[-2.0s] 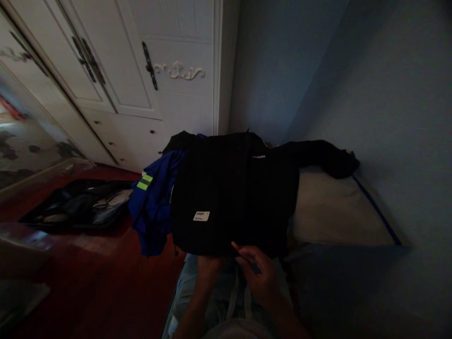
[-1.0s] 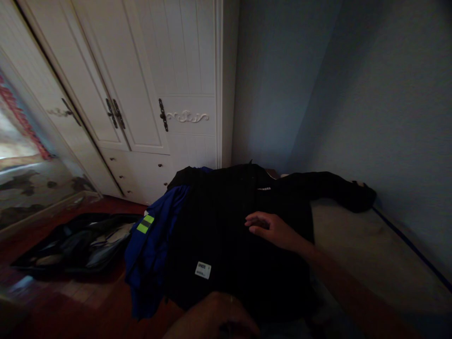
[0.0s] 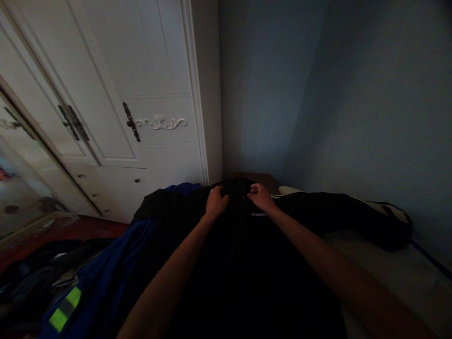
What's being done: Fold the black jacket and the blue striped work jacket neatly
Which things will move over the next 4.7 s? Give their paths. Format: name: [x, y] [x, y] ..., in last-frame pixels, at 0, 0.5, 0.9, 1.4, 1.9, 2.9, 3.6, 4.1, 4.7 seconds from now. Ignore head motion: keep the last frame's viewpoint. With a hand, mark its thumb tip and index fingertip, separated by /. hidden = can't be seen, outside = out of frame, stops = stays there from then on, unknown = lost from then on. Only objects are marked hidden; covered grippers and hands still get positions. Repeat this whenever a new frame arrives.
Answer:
black jacket with white sleeve stripes: [232, 264] [234, 268] [238, 274] [241, 272] stops
left hand: [225, 195]/[221, 187] [227, 200]/[222, 199] [224, 200]/[221, 202] [221, 193]/[223, 195] stops
right hand: [249, 194]/[248, 188] [238, 194]/[237, 196] [238, 197]/[235, 199] [235, 195]/[233, 197] [231, 198]/[229, 197] [234, 195]/[226, 187] [227, 197]/[223, 195] stops

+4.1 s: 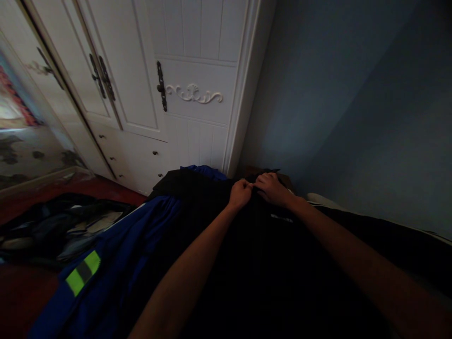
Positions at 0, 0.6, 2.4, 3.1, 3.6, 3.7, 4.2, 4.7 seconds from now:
black jacket with white sleeve stripes: [252, 267] [253, 267] [259, 271] [257, 278] [253, 279] [252, 278] [257, 273] [260, 269]
left hand: [251, 185]/[252, 189] [249, 183]/[250, 188] [229, 183]/[228, 180] [258, 190]/[256, 180] [257, 191]/[255, 180] [257, 191]/[255, 180] [257, 180]/[258, 181] [258, 182]/[261, 175]

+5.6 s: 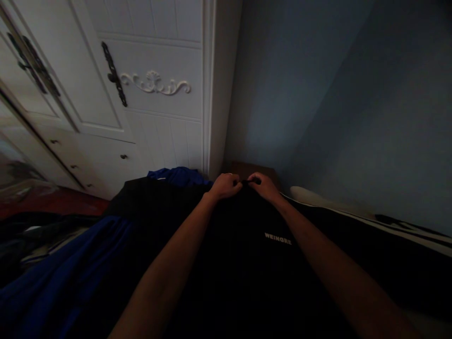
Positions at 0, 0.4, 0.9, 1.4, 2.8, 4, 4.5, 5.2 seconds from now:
left hand: [239, 183]/[239, 186] [238, 184]/[240, 181] [244, 180]/[248, 173] [249, 178]/[256, 174] [237, 174]/[244, 170] [228, 173]/[226, 180] [231, 178]/[226, 180] [241, 180]/[240, 176]
right hand: [250, 183]/[247, 181] [250, 187]/[247, 186] [255, 181]/[250, 183] [257, 179]/[254, 183] [254, 185]/[250, 183] [255, 166]/[257, 174] [252, 171]/[250, 177] [259, 181]/[256, 183]

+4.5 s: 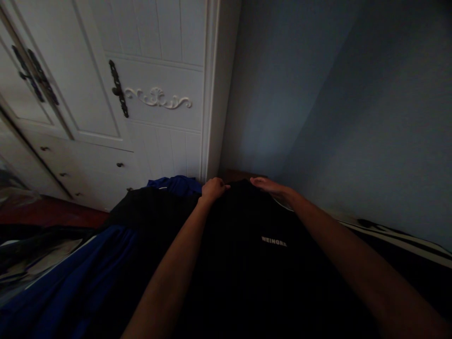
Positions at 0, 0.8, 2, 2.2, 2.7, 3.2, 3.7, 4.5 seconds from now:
black jacket with white sleeve stripes: [239, 281] [239, 280] [238, 282] [241, 286] [248, 304] [233, 310] [234, 328] outside
left hand: [229, 187]/[224, 189] [239, 189]/[237, 185] [240, 193]/[237, 186] [239, 190]/[239, 184] [234, 222]/[229, 203] [167, 207]/[162, 201] [140, 315]/[142, 274] outside
right hand: [249, 180]/[247, 186] [255, 190]/[252, 191] [260, 214]/[255, 201] [268, 246]/[259, 226] [267, 252]/[259, 229] [266, 250]/[259, 228] [271, 276]/[263, 252] outside

